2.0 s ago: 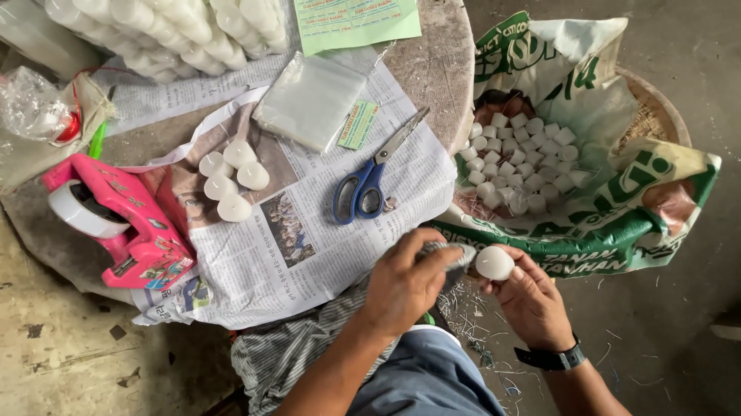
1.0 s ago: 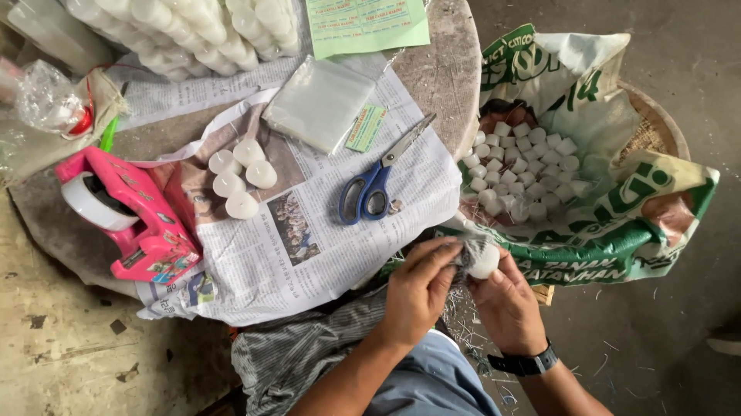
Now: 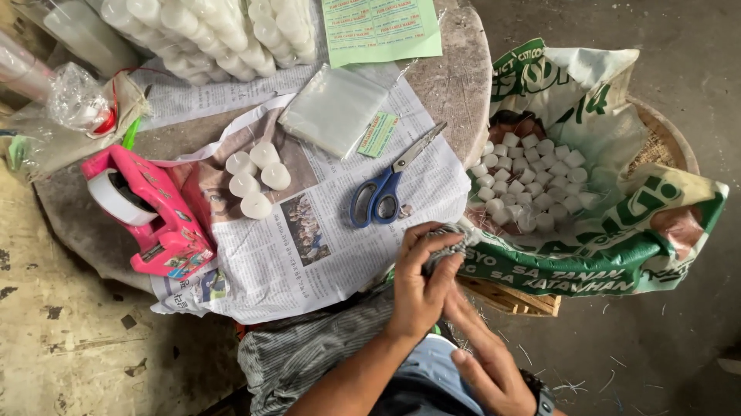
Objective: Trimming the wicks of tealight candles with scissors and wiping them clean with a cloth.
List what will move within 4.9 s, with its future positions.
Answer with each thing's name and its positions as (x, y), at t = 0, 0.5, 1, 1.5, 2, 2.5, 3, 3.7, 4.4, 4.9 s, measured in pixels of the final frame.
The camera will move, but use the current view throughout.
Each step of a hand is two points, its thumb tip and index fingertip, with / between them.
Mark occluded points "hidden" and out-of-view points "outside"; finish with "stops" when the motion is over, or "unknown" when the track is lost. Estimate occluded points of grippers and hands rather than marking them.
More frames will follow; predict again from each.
white tealight candle: (476, 287) (472, 304) (455, 268) (439, 233) (284, 198) stops
white tealight candle: hidden hidden hidden hidden hidden hidden hidden hidden (564, 152) (600, 305)
blue-handled scissors: (390, 177) (390, 177) (390, 177) (390, 177) (390, 177) (390, 177) (390, 177) (404, 182) (418, 205) (457, 324)
grey striped cloth: (330, 344) (336, 344) (335, 351) (309, 373) (285, 371) (319, 346) (363, 352) stops
left hand: (460, 259)/(461, 243) (472, 288)/(468, 284) (472, 299)/(479, 282) (407, 291)/(421, 281) (418, 322)/(429, 306) (420, 279)/(428, 267) (446, 249)/(444, 234) (400, 179)/(401, 169) (403, 235)/(408, 202) (481, 377)/(471, 312)
right hand: (458, 344)/(447, 297) (475, 310)/(471, 282) (499, 294)/(477, 276) (421, 261)/(431, 221) (277, 216)/(263, 176) (441, 342)/(438, 293) (565, 201)/(571, 181) (504, 169)/(497, 150) (561, 169)/(579, 149) (607, 318)/(598, 292)

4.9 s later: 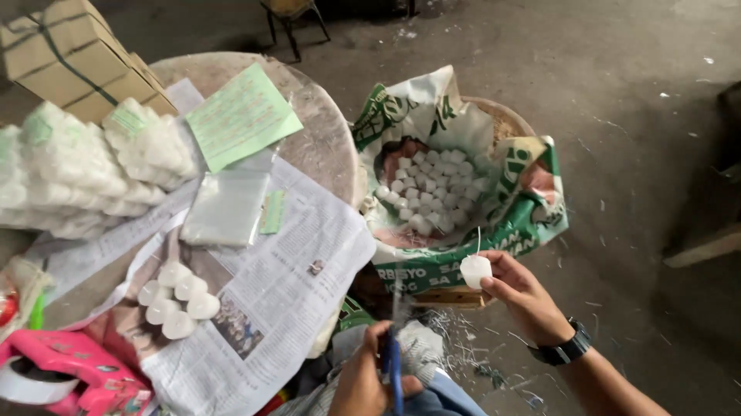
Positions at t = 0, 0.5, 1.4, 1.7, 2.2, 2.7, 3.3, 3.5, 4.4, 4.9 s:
white tealight candle: (476, 272) (437, 285) (438, 273) (433, 280) (431, 273) (432, 269) (436, 265) (433, 273) (435, 273) (441, 262)
blue-handled scissors: (395, 341) (414, 312) (410, 316) (410, 319) (400, 315) (388, 314) (409, 323) (412, 320) (411, 324) (349, 264)
left hand: (417, 379)/(390, 326) (428, 349)/(401, 311) (411, 351)/(393, 328) (386, 356)/(382, 305) (395, 346)/(378, 320) (395, 340)/(371, 315) (392, 356)/(385, 321) (402, 352)/(389, 324) (407, 353)/(393, 338) (340, 304)/(330, 266)
right hand: (482, 280)/(473, 261) (435, 298)/(439, 273) (446, 278)/(437, 265) (444, 279)/(439, 275) (441, 279)/(427, 266) (441, 279)/(434, 255) (444, 279)/(442, 255) (432, 292)/(436, 267) (434, 287)/(442, 266) (447, 273)/(445, 250)

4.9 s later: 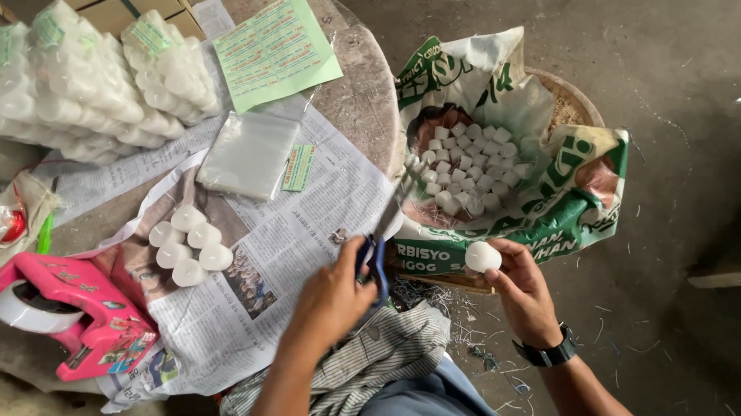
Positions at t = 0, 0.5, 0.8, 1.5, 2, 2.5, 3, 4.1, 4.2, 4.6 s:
white tealight candle: (483, 258) (478, 262) (465, 260) hidden hidden (454, 284) (452, 279) (461, 280) (452, 279) (444, 287)
blue-handled scissors: (377, 240) (347, 184) (341, 191) stops
grey striped cloth: (376, 358) (376, 358) (313, 379) (281, 383) (269, 383) (254, 388) (244, 394) (247, 401) (242, 404) outside
left hand: (366, 285)/(359, 241) (337, 213)/(333, 207) (427, 338)/(422, 309) (431, 288)/(427, 272) (421, 297)/(422, 282) (422, 287)/(425, 277) (430, 302)/(437, 284) (413, 304)/(418, 291) (410, 302)/(412, 286) (415, 308)/(414, 299)
right hand: (489, 271)/(489, 245) (483, 276)/(487, 245) (474, 272)/(473, 245) (432, 292)/(436, 261) (447, 287)/(434, 267) (460, 276)/(438, 272) (459, 280)/(444, 270) (476, 259)/(460, 272) (470, 263)/(447, 274) (444, 291)/(426, 280)

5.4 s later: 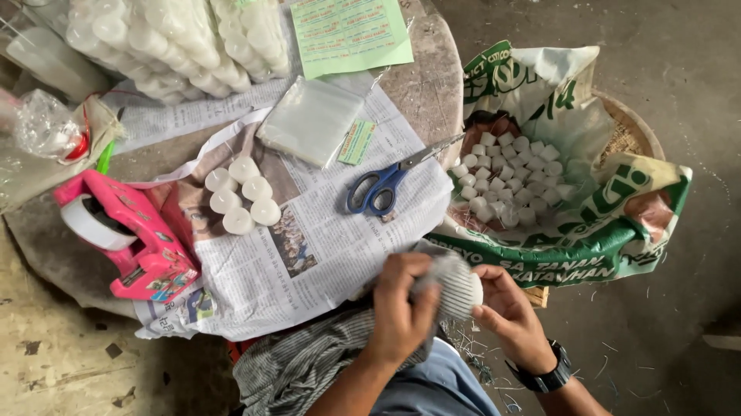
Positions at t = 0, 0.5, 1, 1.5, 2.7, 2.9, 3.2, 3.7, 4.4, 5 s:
white tealight candle: (474, 294) (475, 295) (456, 308) (464, 298) (469, 291) (468, 291) (456, 281) (435, 265) (244, 241) (258, 241)
grey striped cloth: (336, 347) (339, 355) (335, 355) (335, 356) (316, 361) (316, 360) (319, 363) (313, 369) (320, 356) (334, 354)
left hand: (437, 280)/(435, 267) (442, 270)/(446, 271) (440, 264)/(439, 288) (442, 281)/(438, 274) (428, 295)/(444, 277) (444, 305)/(451, 278) (450, 319)/(460, 298) (370, 276)/(385, 264) (415, 309)/(422, 292) (413, 294)/(414, 279)
right hand: (477, 308)/(470, 276) (454, 317)/(457, 284) (448, 331)/(451, 290) (471, 314)/(458, 285) (470, 311)/(464, 278) (464, 313)/(462, 276) (458, 303)/(453, 258) (413, 291)/(421, 243) (241, 257)/(214, 228) (509, 301)/(500, 282)

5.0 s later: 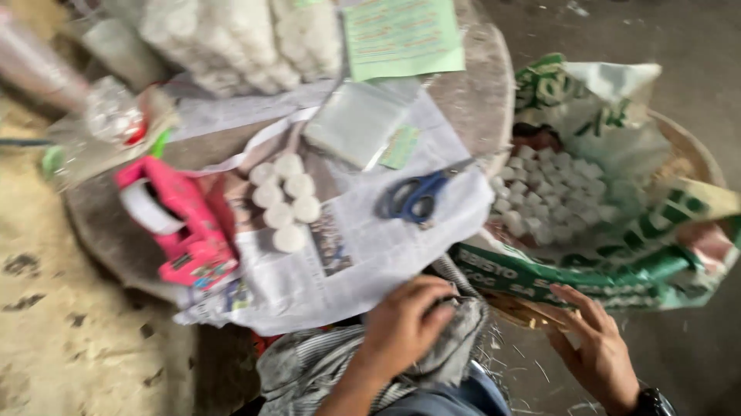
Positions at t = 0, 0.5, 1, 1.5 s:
grey striped cloth: (359, 361) (452, 296) (452, 296) hidden
left hand: (449, 308)/(450, 293) (438, 207)/(436, 173) (428, 200)/(438, 170) (429, 191)/(436, 167)
right hand: (544, 325)/(536, 304) (560, 180)/(563, 161) (498, 184)/(506, 175) (503, 170)/(515, 160)

